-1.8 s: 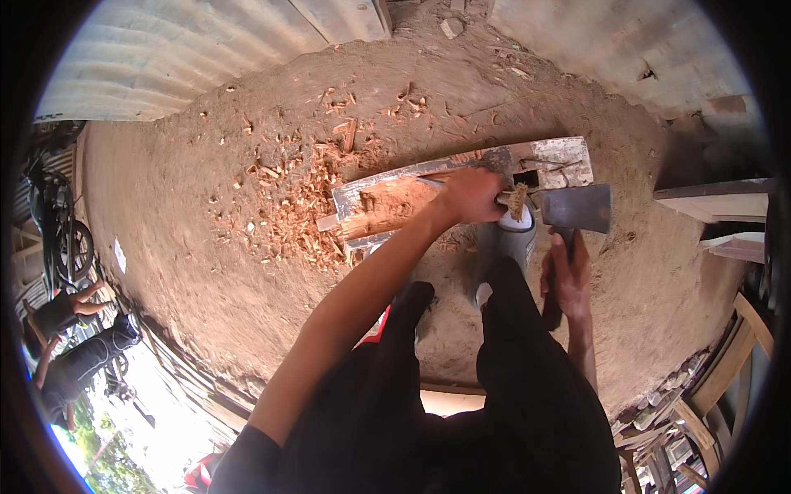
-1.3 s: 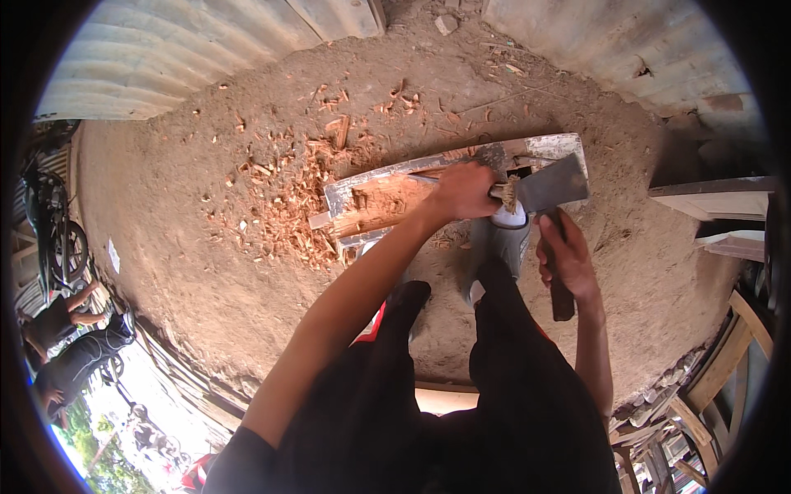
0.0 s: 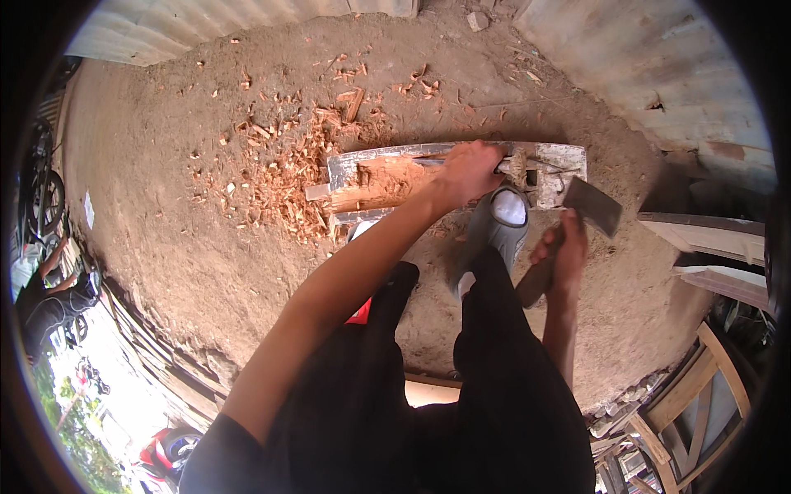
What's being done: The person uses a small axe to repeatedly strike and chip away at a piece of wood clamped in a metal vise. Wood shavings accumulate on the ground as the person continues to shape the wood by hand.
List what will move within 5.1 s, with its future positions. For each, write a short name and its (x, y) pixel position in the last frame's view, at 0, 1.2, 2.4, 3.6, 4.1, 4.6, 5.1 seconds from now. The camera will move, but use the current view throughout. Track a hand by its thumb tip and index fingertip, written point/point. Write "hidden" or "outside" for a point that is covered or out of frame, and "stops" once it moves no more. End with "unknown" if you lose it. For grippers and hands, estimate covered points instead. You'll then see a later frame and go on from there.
left hand: (500, 177)/(500, 160) (482, 186)/(478, 176) (486, 213)/(488, 198) (479, 210)/(484, 192) (483, 206)/(481, 189) (474, 216)/(482, 196) (458, 236)/(463, 221)
right hand: (563, 210)/(549, 213) (540, 204)/(527, 214) (545, 243)/(542, 234) (522, 249)/(529, 241) (520, 249)/(528, 238) (522, 258)/(528, 246) (528, 264)/(532, 252)

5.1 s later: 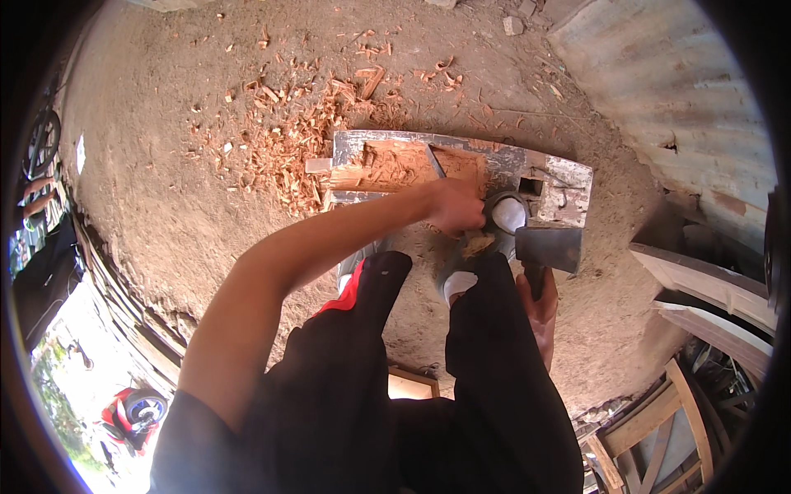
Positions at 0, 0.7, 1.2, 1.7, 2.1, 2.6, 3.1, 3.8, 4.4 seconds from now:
left hand: (455, 233)/(462, 220) (463, 235)/(468, 224) (462, 235)/(473, 220) (479, 217)/(487, 203) (477, 215)/(486, 201) (479, 213)/(485, 202) (487, 207)/(491, 193) (467, 195)/(469, 177) (479, 213)/(488, 195)
right hand: (522, 274)/(528, 263) (531, 281)/(531, 268) (531, 277)/(534, 259) (535, 268)/(533, 263) (528, 266)/(529, 261) (531, 263)/(531, 256) (533, 261)/(531, 257) (545, 257)/(537, 246) (537, 260)/(529, 250)

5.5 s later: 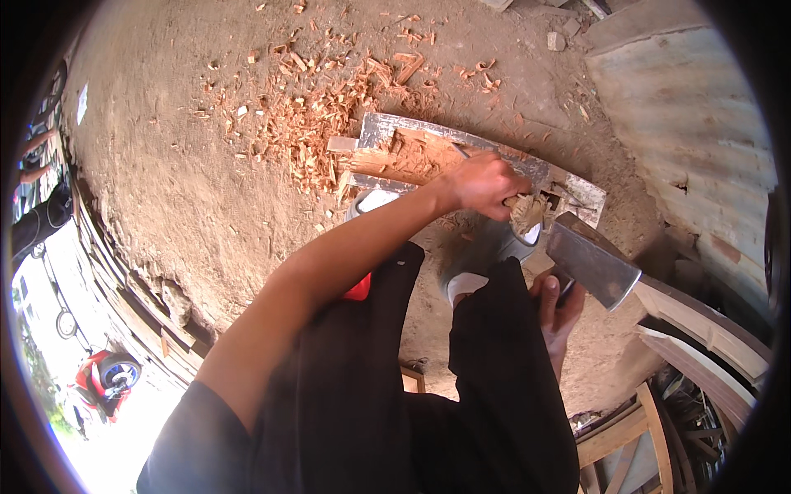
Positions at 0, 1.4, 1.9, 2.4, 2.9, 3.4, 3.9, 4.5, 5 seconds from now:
left hand: (498, 203)/(518, 190) (501, 198)/(513, 184) (500, 204)/(518, 189) (502, 205)/(515, 192) (505, 203)/(507, 187) stops
right hand: (546, 270)/(551, 253) (559, 263)/(557, 248) (548, 273)/(549, 260) (540, 278)/(545, 263) (539, 278)/(547, 261) (539, 274)/(544, 270) (536, 268)/(547, 259) (534, 274)/(544, 264) (534, 259)/(540, 247)

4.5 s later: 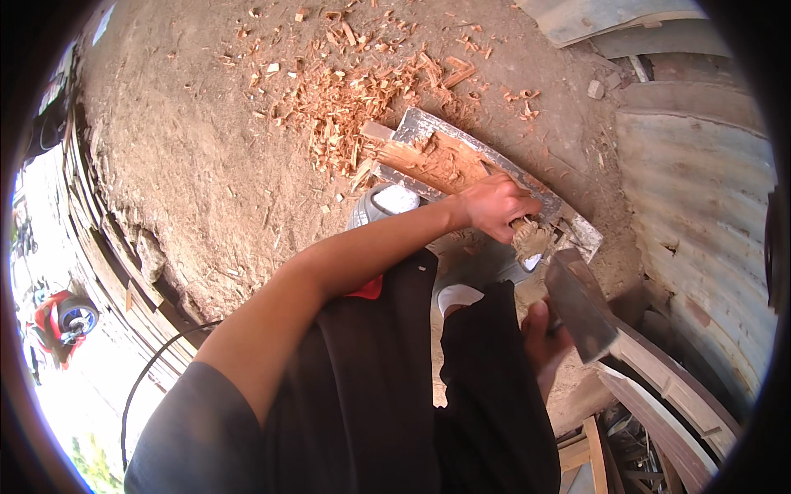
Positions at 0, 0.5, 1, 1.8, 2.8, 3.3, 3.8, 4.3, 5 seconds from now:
left hand: (517, 229)/(524, 212) (514, 228)/(522, 211) (523, 224)/(525, 207) (525, 216)/(528, 198) (527, 189)/(533, 176) (530, 273)/(548, 266) (530, 264)/(543, 257) (542, 236)/(556, 223) (541, 243)/(542, 232)
right hand: (532, 299)/(541, 292) (534, 286)/(541, 276) (553, 294)/(553, 287) (611, 294)/(590, 302) (562, 222)/(571, 221) (568, 284)/(559, 283) (567, 299)/(555, 298) (564, 308)/(552, 306) (570, 287)/(561, 293)

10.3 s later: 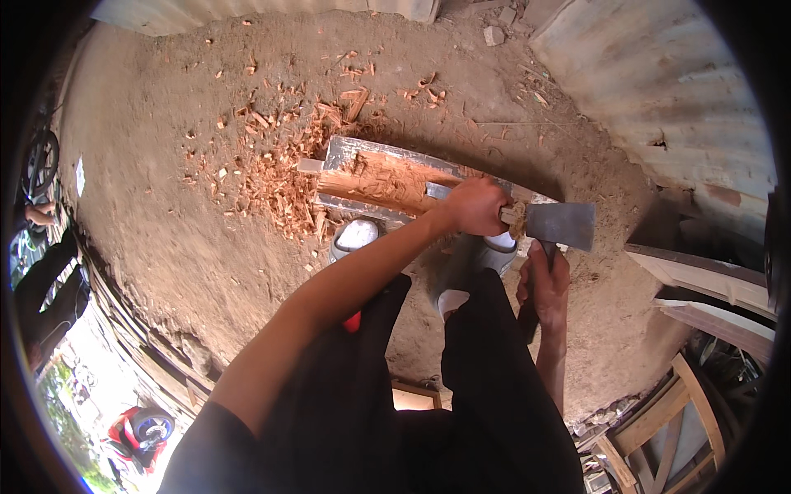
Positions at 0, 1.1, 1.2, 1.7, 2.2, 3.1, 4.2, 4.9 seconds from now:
left hand: (501, 225)/(497, 212) (498, 219)/(496, 204) (499, 219)/(496, 205) (496, 218)/(492, 205) (494, 217)/(489, 204) (484, 220)/(484, 207) (470, 219)/(470, 206) (510, 239)/(516, 218)
right hand: (538, 242)/(531, 255) (568, 234)/(553, 246) (544, 237)/(533, 249) (549, 236)/(537, 251) (540, 232)/(536, 249) (537, 235)/(532, 254) (527, 231)/(519, 246) (556, 253)/(544, 264)

